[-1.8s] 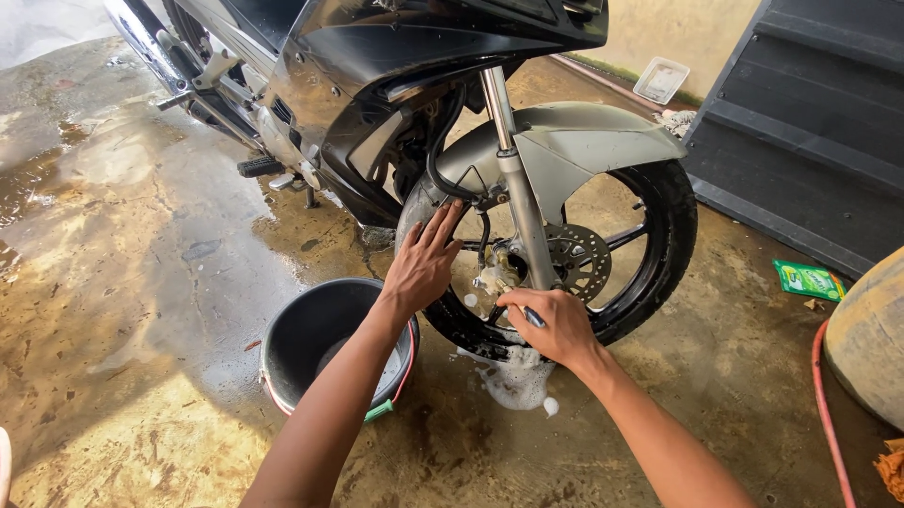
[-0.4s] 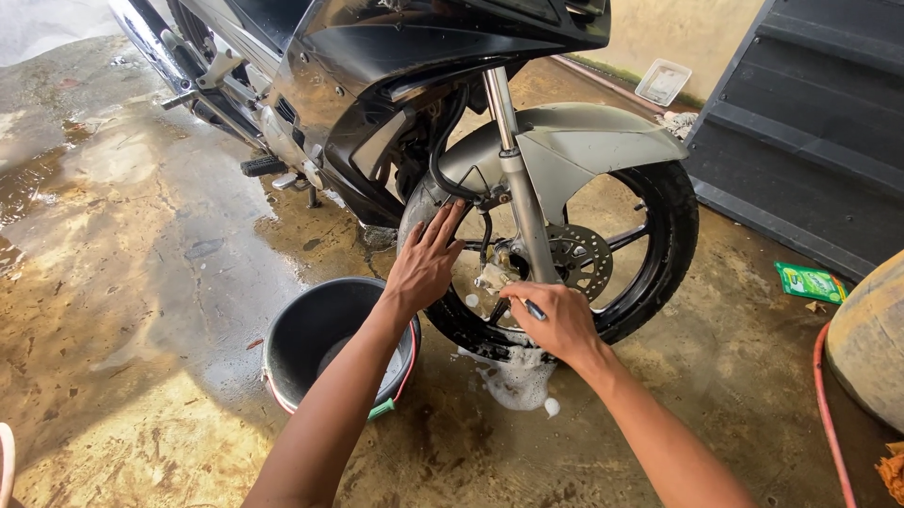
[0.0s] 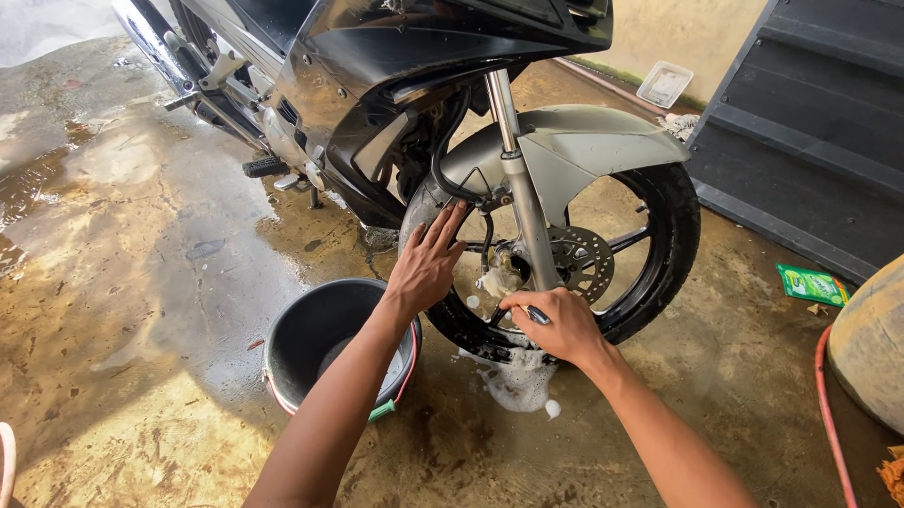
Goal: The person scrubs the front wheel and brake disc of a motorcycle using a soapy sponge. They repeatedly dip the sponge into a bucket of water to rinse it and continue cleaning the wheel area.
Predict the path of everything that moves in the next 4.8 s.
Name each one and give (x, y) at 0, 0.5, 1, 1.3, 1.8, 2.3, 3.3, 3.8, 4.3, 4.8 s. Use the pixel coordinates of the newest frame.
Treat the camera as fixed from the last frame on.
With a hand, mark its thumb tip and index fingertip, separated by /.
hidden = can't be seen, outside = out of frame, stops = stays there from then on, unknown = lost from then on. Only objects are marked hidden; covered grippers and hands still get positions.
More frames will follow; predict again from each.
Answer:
small paintbrush with black-tipped handle: (517, 301) (517, 301) (514, 302) (515, 304) (513, 297) (520, 294) (527, 295) (536, 299) (530, 298) (530, 290)
right hand: (518, 312)/(504, 309) (518, 312)/(507, 310) (511, 308)/(498, 306) (513, 313)/(502, 312) (511, 304)/(496, 302) (520, 303)/(506, 295) (531, 310)/(517, 304) (534, 307)/(518, 300) (529, 305)/(513, 297) (527, 294)/(512, 287)

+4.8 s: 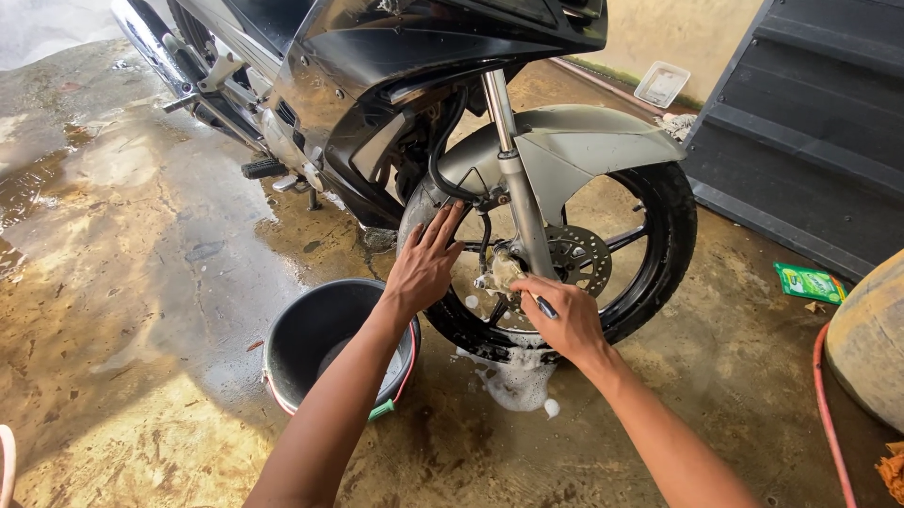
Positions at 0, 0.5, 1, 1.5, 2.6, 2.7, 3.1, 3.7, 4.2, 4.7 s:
small paintbrush with black-tipped handle: (527, 289) (525, 291) (526, 289) (534, 290) (546, 277) (541, 288) (547, 291) (539, 306) stops
right hand: (524, 293)/(509, 286) (523, 296)/(507, 292) (523, 293)/(509, 288) (529, 295)/(510, 287) (544, 287)/(528, 280) (536, 292)/(524, 290) (546, 299)/(533, 291) (542, 313)/(531, 310) stops

